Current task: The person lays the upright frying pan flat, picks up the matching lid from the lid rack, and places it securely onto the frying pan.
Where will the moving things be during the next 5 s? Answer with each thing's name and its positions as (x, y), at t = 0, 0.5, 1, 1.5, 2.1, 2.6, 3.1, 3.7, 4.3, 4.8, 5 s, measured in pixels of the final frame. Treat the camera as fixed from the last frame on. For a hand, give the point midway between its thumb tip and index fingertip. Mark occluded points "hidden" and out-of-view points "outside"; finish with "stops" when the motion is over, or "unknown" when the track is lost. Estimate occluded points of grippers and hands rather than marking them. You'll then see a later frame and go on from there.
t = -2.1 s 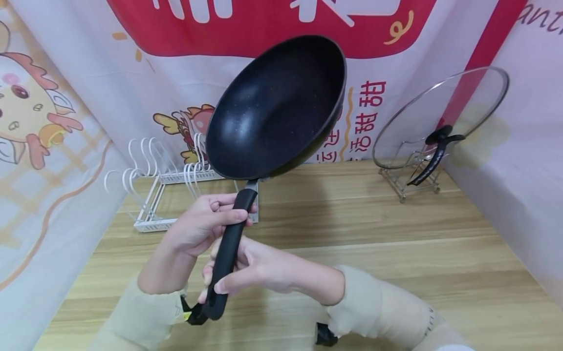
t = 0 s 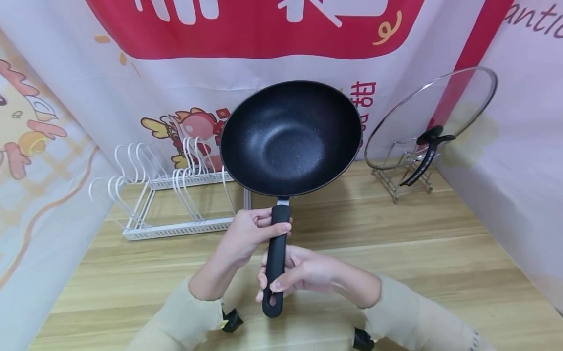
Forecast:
black frying pan: (290, 140) (294, 147) (295, 151) (298, 158) (301, 168) (302, 172) (303, 177) (301, 178) (301, 181) stops
left hand: (285, 222) (291, 226) (296, 231) (300, 233) (304, 241) (306, 245) (306, 248) stops
right hand: (264, 278) (275, 278) (283, 279) (289, 281) (291, 286) (294, 288) stops

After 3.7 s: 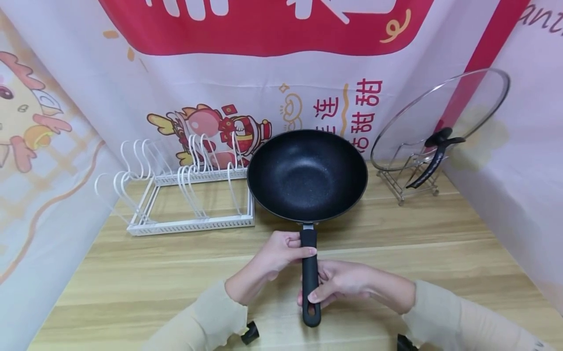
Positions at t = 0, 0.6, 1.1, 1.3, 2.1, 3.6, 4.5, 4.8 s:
right hand: (299, 291) (300, 291) (300, 293) (300, 293) (307, 292) (315, 290) stops

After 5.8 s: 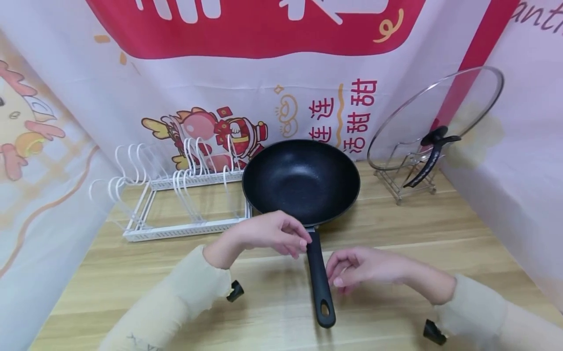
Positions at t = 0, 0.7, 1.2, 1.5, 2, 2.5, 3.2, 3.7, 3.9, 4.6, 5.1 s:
left hand: (302, 244) (337, 184) (359, 170) (367, 169) (381, 169) (395, 171) (406, 166) (412, 165) (412, 165) (408, 168) (406, 166)
right hand: (327, 278) (353, 220) (384, 181) (412, 167) (431, 163) (434, 163) (431, 162) (428, 161) (428, 160) (428, 159) (424, 162)

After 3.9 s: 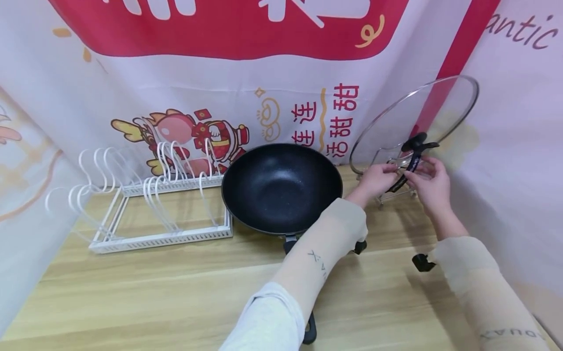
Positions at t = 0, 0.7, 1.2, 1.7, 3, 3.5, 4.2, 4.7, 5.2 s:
glass lid with black handle: (414, 129) (414, 129) (414, 131) (414, 131) (413, 133) (413, 134) (417, 137) (419, 138) (421, 141)
left hand: (394, 170) (390, 173) (388, 171) (389, 170) (388, 173) (386, 174) (386, 177) (386, 179) (386, 182)
right hand: (409, 165) (409, 164) (405, 167) (399, 182) (383, 202) (380, 203) (382, 205) (380, 210) (381, 211)

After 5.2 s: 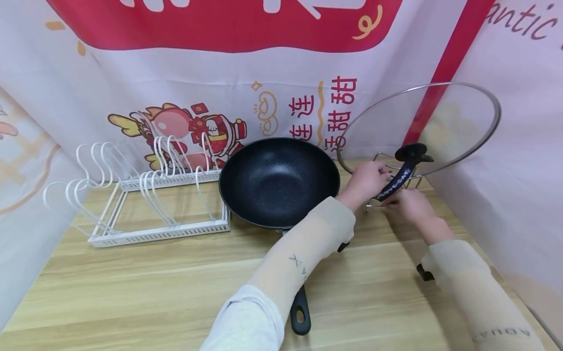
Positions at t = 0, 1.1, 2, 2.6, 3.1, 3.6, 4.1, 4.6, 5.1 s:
left hand: (384, 176) (383, 177) (381, 178) (377, 181) (369, 174) (363, 167) (348, 160) (329, 147) (328, 143)
right hand: (378, 206) (378, 206) (383, 208) (393, 207) (395, 201) (398, 197) (398, 192) (400, 179) (391, 177)

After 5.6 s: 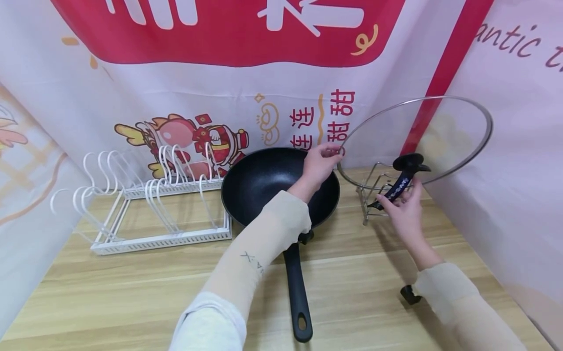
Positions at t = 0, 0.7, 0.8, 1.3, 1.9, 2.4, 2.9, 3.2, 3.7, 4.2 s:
glass lid with black handle: (413, 144) (414, 144) (414, 144) (414, 143) (417, 138) (417, 132) (417, 127) (417, 124) (422, 119) (413, 111)
left hand: (337, 152) (339, 151) (340, 151) (339, 152) (338, 149) (336, 144) (336, 142) (333, 141) (332, 138) (324, 137)
right hand: (390, 183) (390, 183) (390, 183) (390, 184) (393, 180) (392, 177) (393, 173) (393, 172) (396, 169) (392, 164)

